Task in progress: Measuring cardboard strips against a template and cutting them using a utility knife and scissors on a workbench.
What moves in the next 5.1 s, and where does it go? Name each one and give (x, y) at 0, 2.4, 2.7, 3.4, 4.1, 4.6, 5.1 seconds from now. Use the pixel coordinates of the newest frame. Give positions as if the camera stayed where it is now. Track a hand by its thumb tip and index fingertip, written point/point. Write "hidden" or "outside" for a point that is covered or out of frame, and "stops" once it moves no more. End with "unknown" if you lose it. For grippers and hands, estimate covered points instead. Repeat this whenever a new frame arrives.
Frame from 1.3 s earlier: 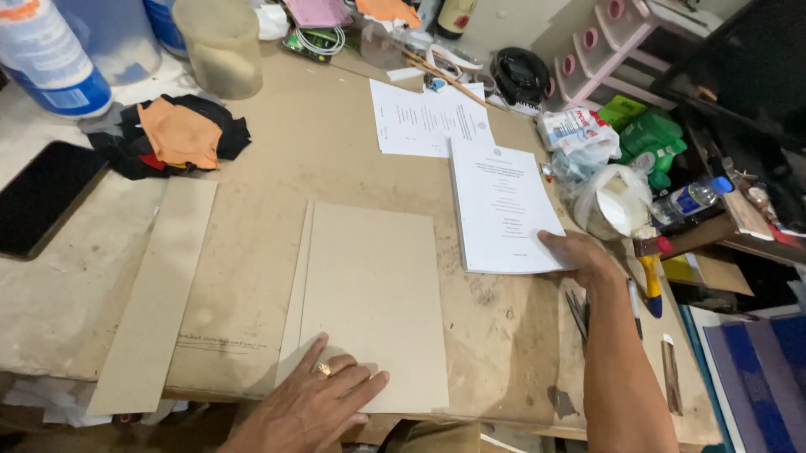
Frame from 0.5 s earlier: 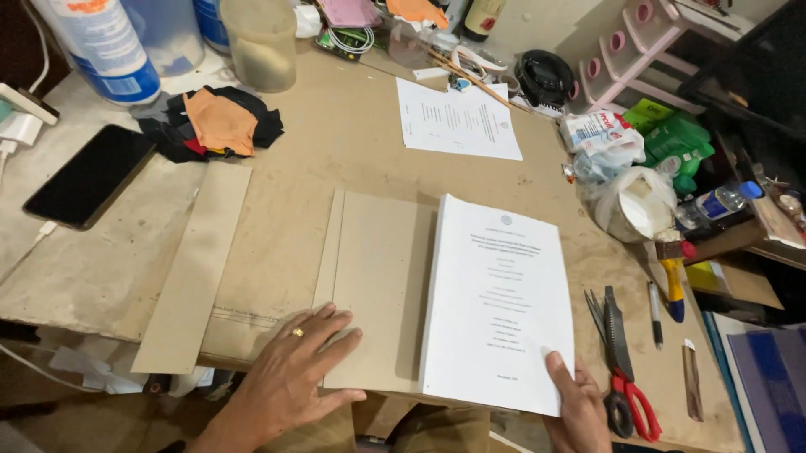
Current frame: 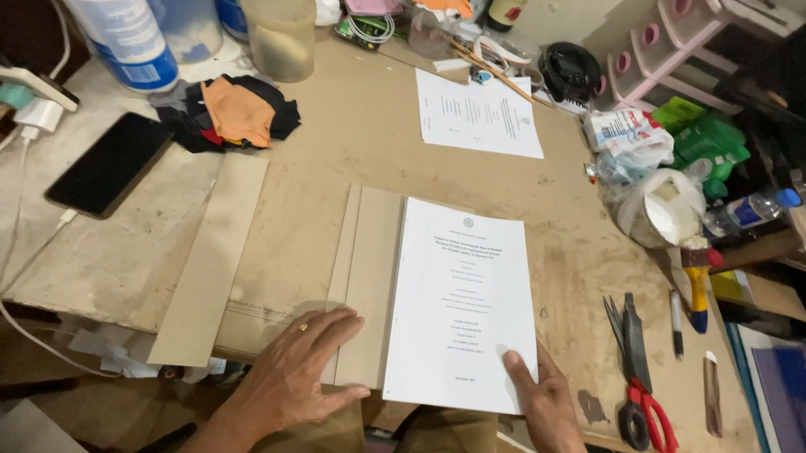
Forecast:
thick stack of printed pages: (463, 305) (419, 295) stops
printed sheet with handwritten notes: (479, 116) (491, 126) (498, 123) (511, 118) (356, 253) (411, 310) (507, 317)
right hand: (509, 352)/(506, 332) (521, 180)/(525, 185) (526, 180)/(527, 181) (538, 180)/(538, 176) (447, 253)/(441, 256) (503, 291)/(502, 298) (567, 331)/(551, 319)

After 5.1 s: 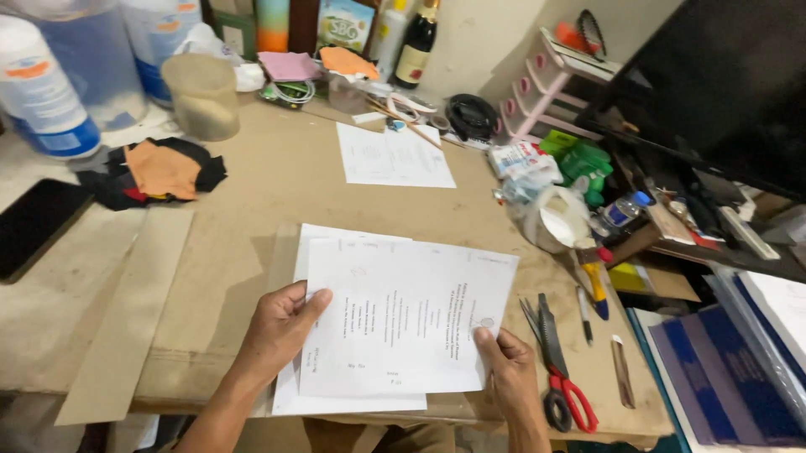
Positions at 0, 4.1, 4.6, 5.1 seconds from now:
printed sheet with handwritten notes: (405, 317) hidden (467, 308) (477, 285)
printed sheet with handwritten notes: (395, 155) (395, 159) (439, 160) (423, 338)
left hand: (328, 293)/(287, 317) (380, 186)/(395, 174) (379, 167)/(407, 152) (391, 391)/(417, 357)

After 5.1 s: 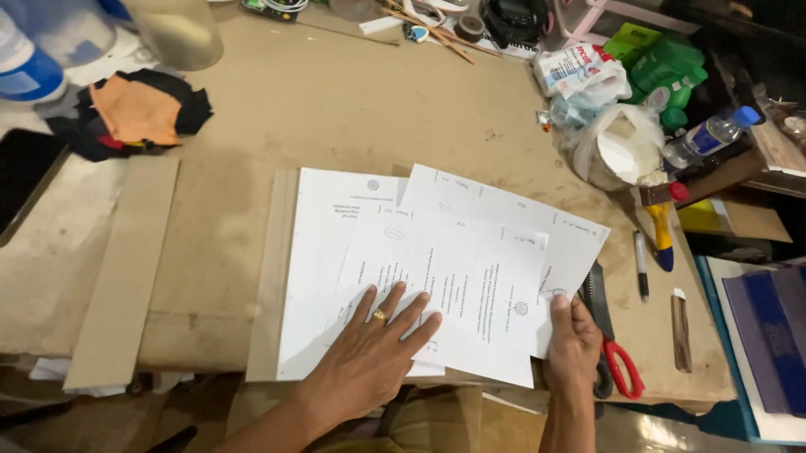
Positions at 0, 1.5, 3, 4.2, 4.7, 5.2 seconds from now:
printed sheet with handwritten notes: (510, 233) (617, 238) (459, 296) (415, 325) (425, 201) (431, 92)
printed sheet with handwritten notes: (443, 296) (399, 331) (382, 357) (407, 330) (426, 205) (435, 100)
left hand: (406, 353)/(436, 318) (340, 255)/(327, 280) (334, 247)/(323, 277) (339, 262)/(358, 238) (232, 259)/(233, 232) (228, 286)/(221, 265)
right hand: (560, 298)/(547, 289) (696, 335)/(689, 322) (543, 334)/(531, 322) (518, 341)/(530, 320) (502, 235)/(496, 234) (500, 130)/(498, 129)

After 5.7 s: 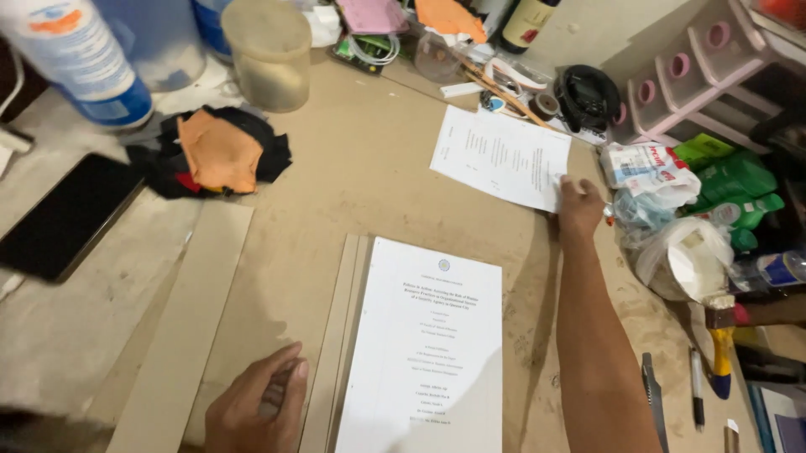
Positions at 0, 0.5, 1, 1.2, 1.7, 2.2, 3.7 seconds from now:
thick stack of printed pages: (428, 355) (428, 355) (416, 397) (405, 379) (399, 373) (403, 367) (404, 362)
left hand: (303, 365)/(297, 348) (307, 402)/(311, 380) outside outside/(335, 452) outside/(338, 448) outside/(341, 439) outside/(335, 438)
right hand: (571, 180)/(579, 181) (561, 288)/(559, 281) (503, 405)/(504, 387) (499, 393)/(499, 378) (489, 392)/(490, 386) stops

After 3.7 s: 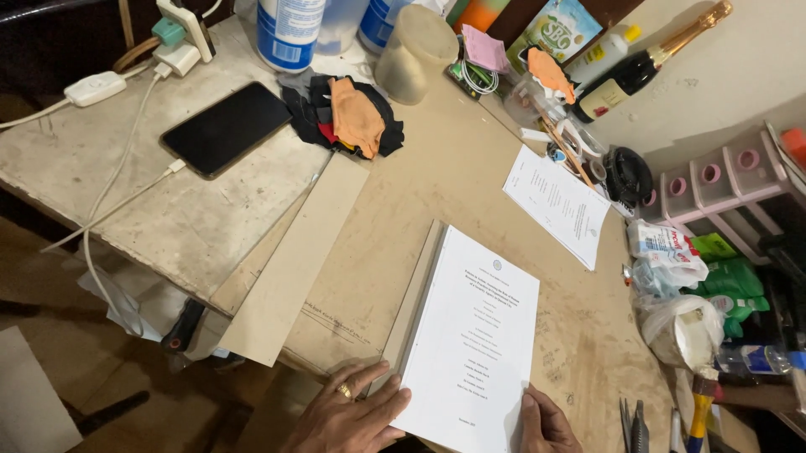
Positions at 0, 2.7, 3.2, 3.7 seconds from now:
narrow cardboard strip: hidden outside outside (202, 452)
left hand: (405, 432)/(406, 391) outside outside (160, 351)/(206, 318)

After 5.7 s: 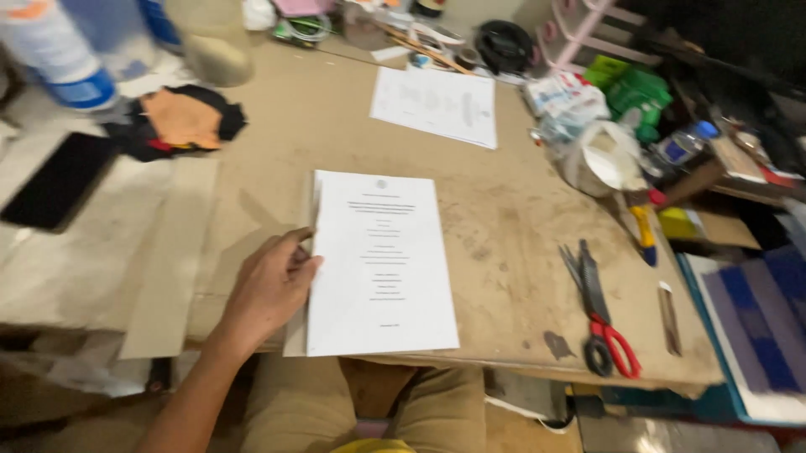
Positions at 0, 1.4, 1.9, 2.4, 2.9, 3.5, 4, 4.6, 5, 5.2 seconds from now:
narrow cardboard strip: (312, 220) (316, 215) (312, 214) (313, 218) (312, 215) (308, 214) (306, 213) (303, 216) (303, 224) (231, 209)
black and silver pen: hidden (455, 265) (474, 253) (351, 257) (336, 245) (332, 258) (332, 255) (333, 245) (340, 260) (463, 242)
left hand: (320, 260)/(311, 234) (307, 266)/(309, 245) (308, 266)/(308, 244) (309, 265)/(310, 244) (307, 264)/(311, 249) (310, 264)/(312, 251) (310, 265)/(314, 249) (311, 266)/(315, 250) (313, 266)/(317, 249) (295, 267)/(308, 257)
right hand: outside/(794, 390) (435, 279)/(454, 238) (473, 264)/(462, 255) (374, 263)/(355, 253) (356, 251)/(340, 243) (355, 266)/(338, 257) (356, 264)/(337, 253) (353, 252)/(337, 243) (363, 268)/(341, 258) (462, 265)/(451, 234)

